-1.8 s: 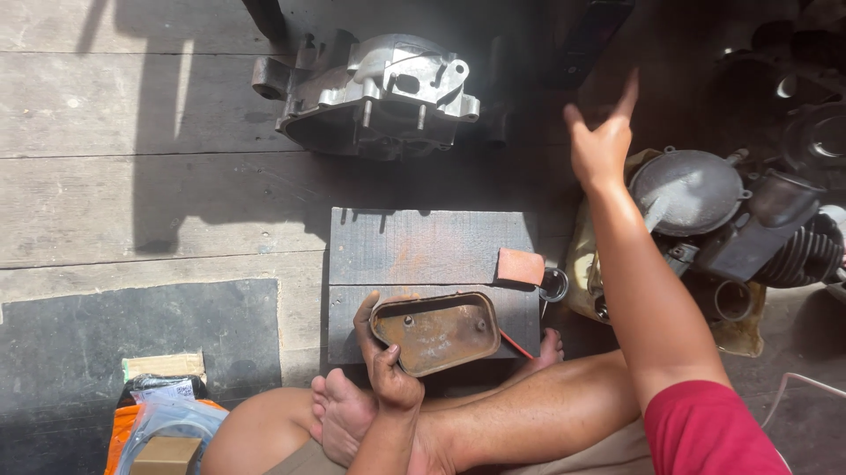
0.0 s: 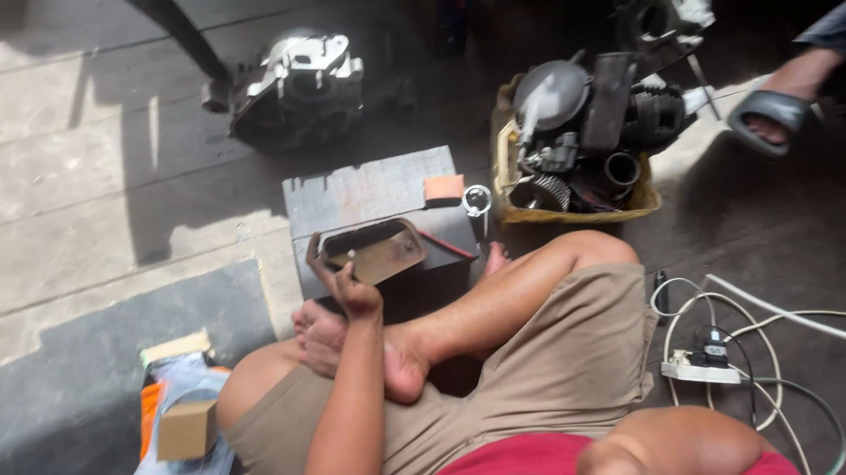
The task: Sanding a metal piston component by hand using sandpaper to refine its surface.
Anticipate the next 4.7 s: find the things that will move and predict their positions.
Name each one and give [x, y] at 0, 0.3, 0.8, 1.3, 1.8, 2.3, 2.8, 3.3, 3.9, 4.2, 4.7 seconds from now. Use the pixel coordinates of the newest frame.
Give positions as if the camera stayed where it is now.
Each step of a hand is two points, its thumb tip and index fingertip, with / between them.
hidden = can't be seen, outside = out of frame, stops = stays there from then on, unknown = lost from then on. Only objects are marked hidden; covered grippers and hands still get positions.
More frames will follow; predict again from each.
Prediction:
small red-handled brush: [446, 245] [446, 245] [411, 223] [428, 223] [415, 254] [417, 251] [423, 247] [429, 245] [420, 236] [431, 236] [431, 236]
left hand: [355, 265]/[315, 234] [348, 260]/[310, 231] [339, 263]/[296, 235] [338, 259]/[303, 231] [358, 258]/[318, 225] [378, 253]/[349, 218] [375, 252]/[359, 217] [368, 244]/[360, 217] [364, 243]/[354, 216] [364, 244]/[355, 217] [380, 252]/[369, 222]
right hand: outside [456, 290]/[460, 260] [434, 259]/[432, 236] [451, 245]/[446, 237] [438, 254]/[437, 253] [434, 255]/[432, 252] [441, 250]/[440, 248] [447, 246]/[445, 240] [439, 241]/[438, 236] [451, 241]/[453, 234] [451, 236]/[452, 230]

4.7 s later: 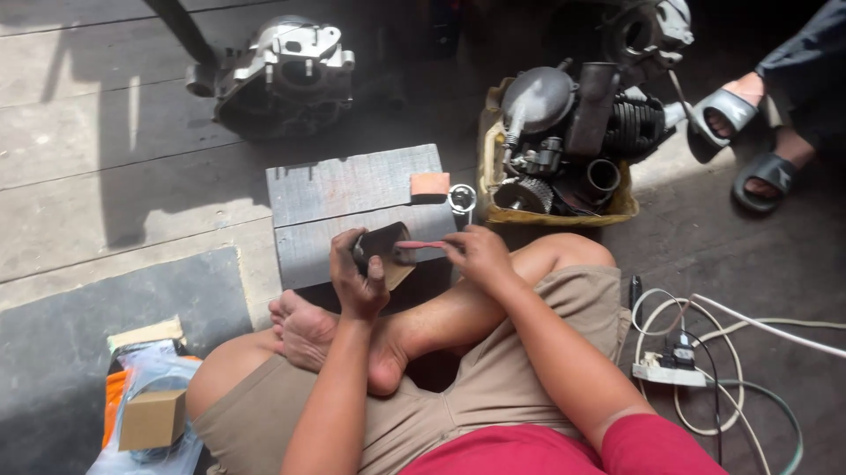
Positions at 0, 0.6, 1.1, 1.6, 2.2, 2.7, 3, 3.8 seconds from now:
rusty metal cover pan: [383, 255] [389, 252] [445, 265] [484, 288] [507, 304] [435, 330] [408, 310] [422, 296]
small red-handled brush: [426, 245] [411, 250] [500, 254] [549, 257] [533, 268] [470, 287] [462, 270] [514, 240]
left hand: [377, 259]/[367, 228] [380, 258]/[366, 228] [417, 297]/[405, 253] [456, 363]/[435, 310] [463, 371]/[443, 320] [403, 312]/[433, 309] [384, 289]/[416, 294] [403, 267]/[429, 275]
right hand: [446, 247]/[447, 241] [429, 253]/[439, 250] [518, 259]/[535, 264] [579, 271]/[593, 274] [528, 266]/[521, 246] [486, 273]/[479, 259] [486, 259]/[498, 254] [537, 234]/[551, 231]

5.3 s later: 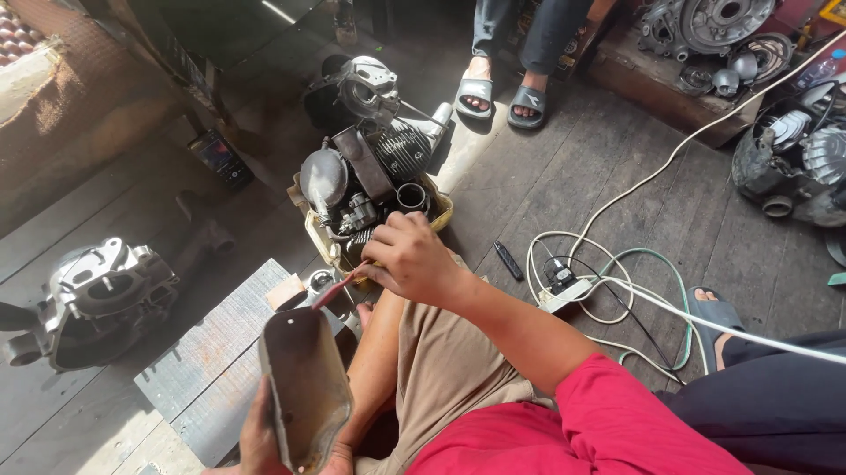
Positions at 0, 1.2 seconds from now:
small red-handled brush: [338, 286] [310, 296]
left hand: [275, 374]/[317, 357] [258, 405]/[261, 385]
right hand: [354, 272]/[371, 260] [324, 276]/[337, 264]

